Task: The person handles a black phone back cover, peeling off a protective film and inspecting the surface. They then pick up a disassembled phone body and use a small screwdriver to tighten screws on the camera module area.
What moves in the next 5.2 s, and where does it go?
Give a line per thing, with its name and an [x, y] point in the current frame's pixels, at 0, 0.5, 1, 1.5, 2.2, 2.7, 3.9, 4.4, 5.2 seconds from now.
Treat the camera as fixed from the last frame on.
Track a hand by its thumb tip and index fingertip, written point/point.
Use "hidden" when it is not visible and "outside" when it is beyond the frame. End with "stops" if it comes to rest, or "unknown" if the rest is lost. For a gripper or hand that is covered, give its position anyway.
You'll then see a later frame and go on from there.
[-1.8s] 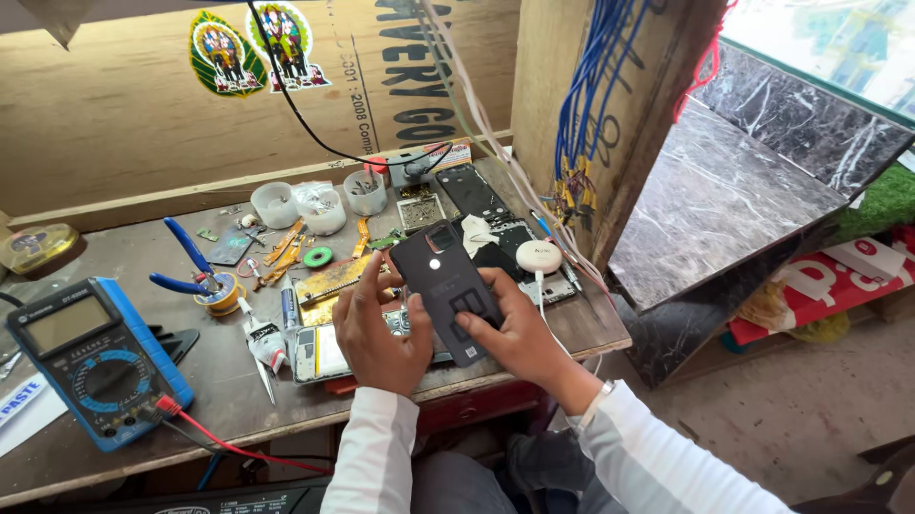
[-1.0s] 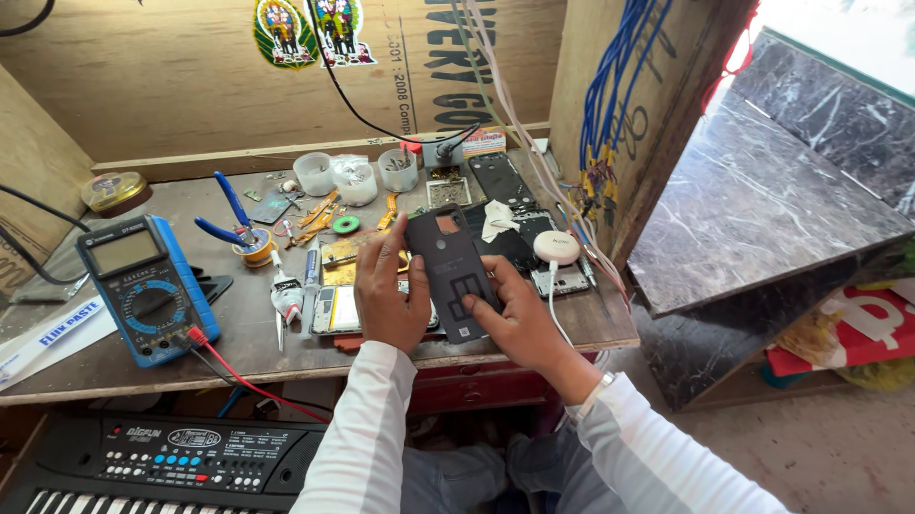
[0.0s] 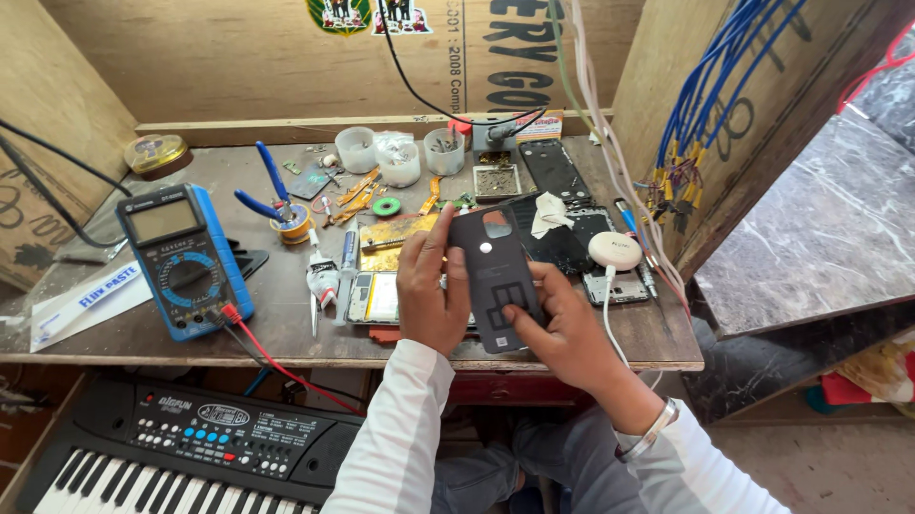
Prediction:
left hand: [454, 251]/[448, 208] [438, 245]/[447, 215] [444, 259]/[450, 210] [449, 256]/[451, 213] [435, 252]/[445, 223] [448, 253]/[453, 216] [430, 252]/[433, 236] [440, 258]/[442, 230] [438, 259]/[430, 214]
right hand: [511, 310]/[512, 270] [503, 323]/[502, 285] [509, 316]/[508, 278] [509, 316]/[509, 279] [506, 320]/[505, 284] [511, 314]/[510, 280] [504, 324]/[500, 284] [509, 319]/[508, 281] [513, 316]/[512, 279]

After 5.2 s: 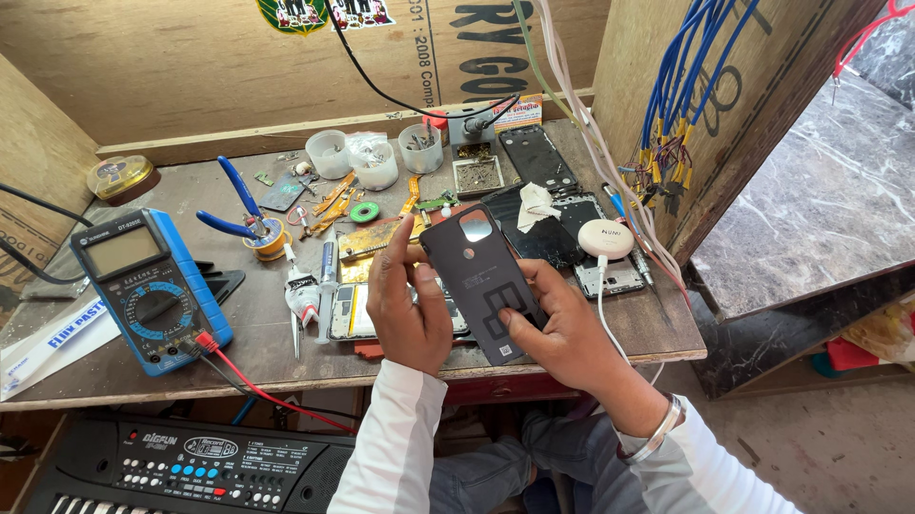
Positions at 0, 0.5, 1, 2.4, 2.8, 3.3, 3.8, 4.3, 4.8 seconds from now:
black phone back cover: [485, 284] [480, 287] [476, 291] [483, 284] [478, 291] [476, 293] [490, 271] [497, 264] [500, 262]
left hand: [421, 265]/[408, 217] [417, 261]/[419, 248] [411, 260]/[399, 242] [434, 251]/[407, 238] [417, 250]/[413, 262] [419, 254]/[409, 265] [445, 270]/[435, 278] [481, 325]/[469, 333] [489, 340]/[477, 338]
right hand: [506, 315]/[501, 276] [501, 321]/[496, 283] [501, 322]/[496, 282] [503, 319]/[501, 282] [497, 325]/[496, 287] [497, 328]/[495, 289] [507, 308]/[511, 269] [511, 299]/[516, 260] [513, 295]/[517, 259]

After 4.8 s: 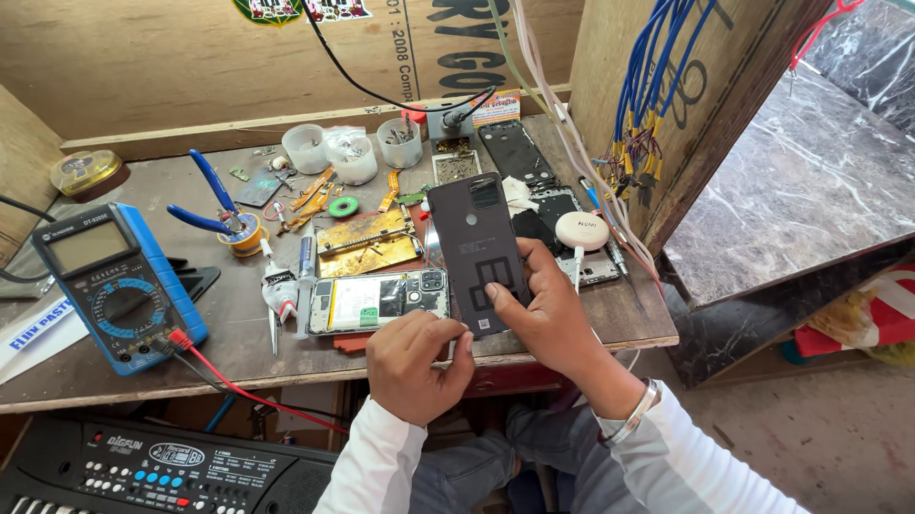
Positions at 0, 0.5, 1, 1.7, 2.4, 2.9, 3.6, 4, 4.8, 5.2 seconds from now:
black phone back cover: [480, 256] [483, 257] [460, 289] [442, 326] [442, 324] [443, 323] [445, 321] [449, 313] [433, 322] [427, 323]
left hand: [469, 332]/[457, 330] [491, 371]/[469, 375] [407, 306]/[357, 259] [376, 303]/[368, 285] [375, 303]/[374, 280] [377, 302]/[376, 281] [379, 302]/[378, 280] [382, 299]/[381, 265] [370, 300]/[367, 269] [358, 292]/[362, 283]
right hand: [493, 288]/[497, 252] [496, 290]/[501, 253] [483, 323]/[480, 285] [476, 357]/[462, 315] [472, 354]/[459, 310] [476, 354]/[464, 312] [475, 354]/[463, 311] [477, 347]/[466, 307] [469, 352]/[455, 304] [468, 356]/[448, 309]

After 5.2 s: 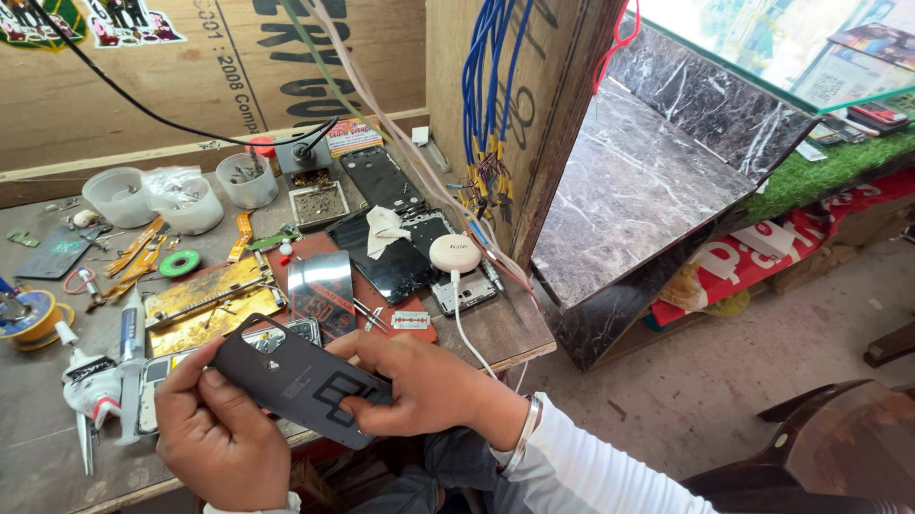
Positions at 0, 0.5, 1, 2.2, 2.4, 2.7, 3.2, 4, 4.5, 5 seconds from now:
black phone back cover: [305, 381] [303, 382] [315, 377] [333, 353] [332, 355] [357, 308] [383, 278] [269, 329] [298, 330] [318, 341]
left hand: [210, 363]/[215, 350] [206, 365]/[208, 358] [228, 368]/[227, 342] [254, 349]/[247, 363] [250, 351]/[240, 361] [276, 363]/[268, 367] [369, 383]/[320, 361] [285, 346]/[229, 329] [301, 352]/[237, 315] [346, 373]/[276, 315]
right hand: [357, 407]/[327, 360] [353, 407]/[328, 358] [364, 404]/[336, 350] [374, 380]/[354, 333] [372, 380]/[351, 331] [383, 339]/[377, 290] [420, 284]/[400, 258] [397, 311]/[371, 281] [385, 318]/[363, 304] [388, 319]/[388, 330]

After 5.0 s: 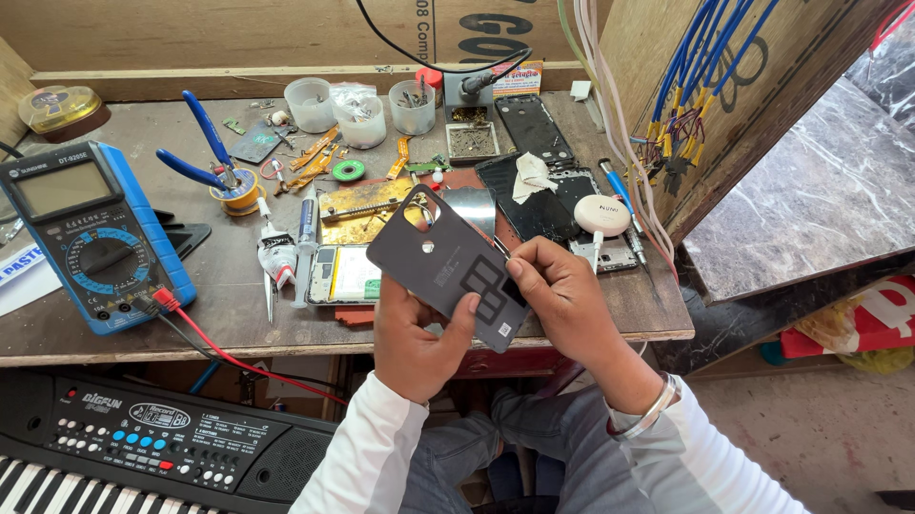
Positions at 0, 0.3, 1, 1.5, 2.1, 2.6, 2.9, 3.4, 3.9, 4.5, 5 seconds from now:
black phone back cover: [449, 267] [465, 280] [490, 304] [492, 303] [484, 301] [481, 302] [488, 306] [487, 305] [483, 317] [471, 314] [449, 303]
left hand: [470, 302]/[423, 233] [479, 310]/[448, 232] [488, 330]/[484, 254] [488, 328]/[486, 244] [482, 327]/[481, 242] [485, 329]/[479, 241] [486, 332]/[486, 244] [489, 337]/[481, 243] [506, 351]/[491, 265] [480, 328]/[469, 265] [439, 304]/[436, 239]
right hand: [514, 264]/[510, 276] [508, 266]/[512, 288] [514, 252]/[522, 280] [513, 255]/[513, 275] [513, 264]/[510, 275] [508, 270]/[507, 271] [510, 260]/[512, 276] [508, 265]/[513, 267] [502, 280]/[515, 274] [587, 250]/[569, 280] [529, 285]/[531, 246]

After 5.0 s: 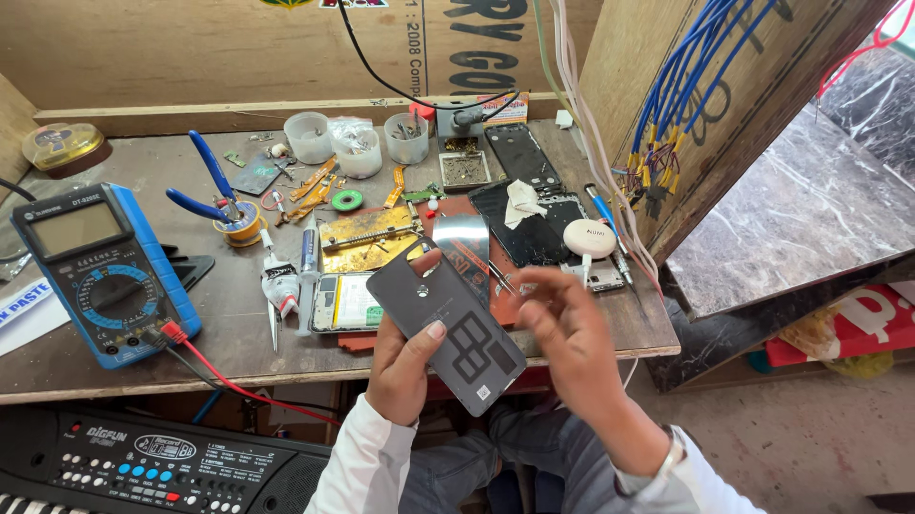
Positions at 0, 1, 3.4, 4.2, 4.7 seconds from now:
black phone back cover: [446, 326] [520, 214] stops
left hand: [437, 328]/[433, 265] [460, 319]/[475, 289] [560, 270]/[547, 278] unknown
right hand: [523, 307]/[524, 269] [583, 249]/[599, 214] [892, 170]/outside [701, 231]/[711, 208] [716, 226]/[725, 209]

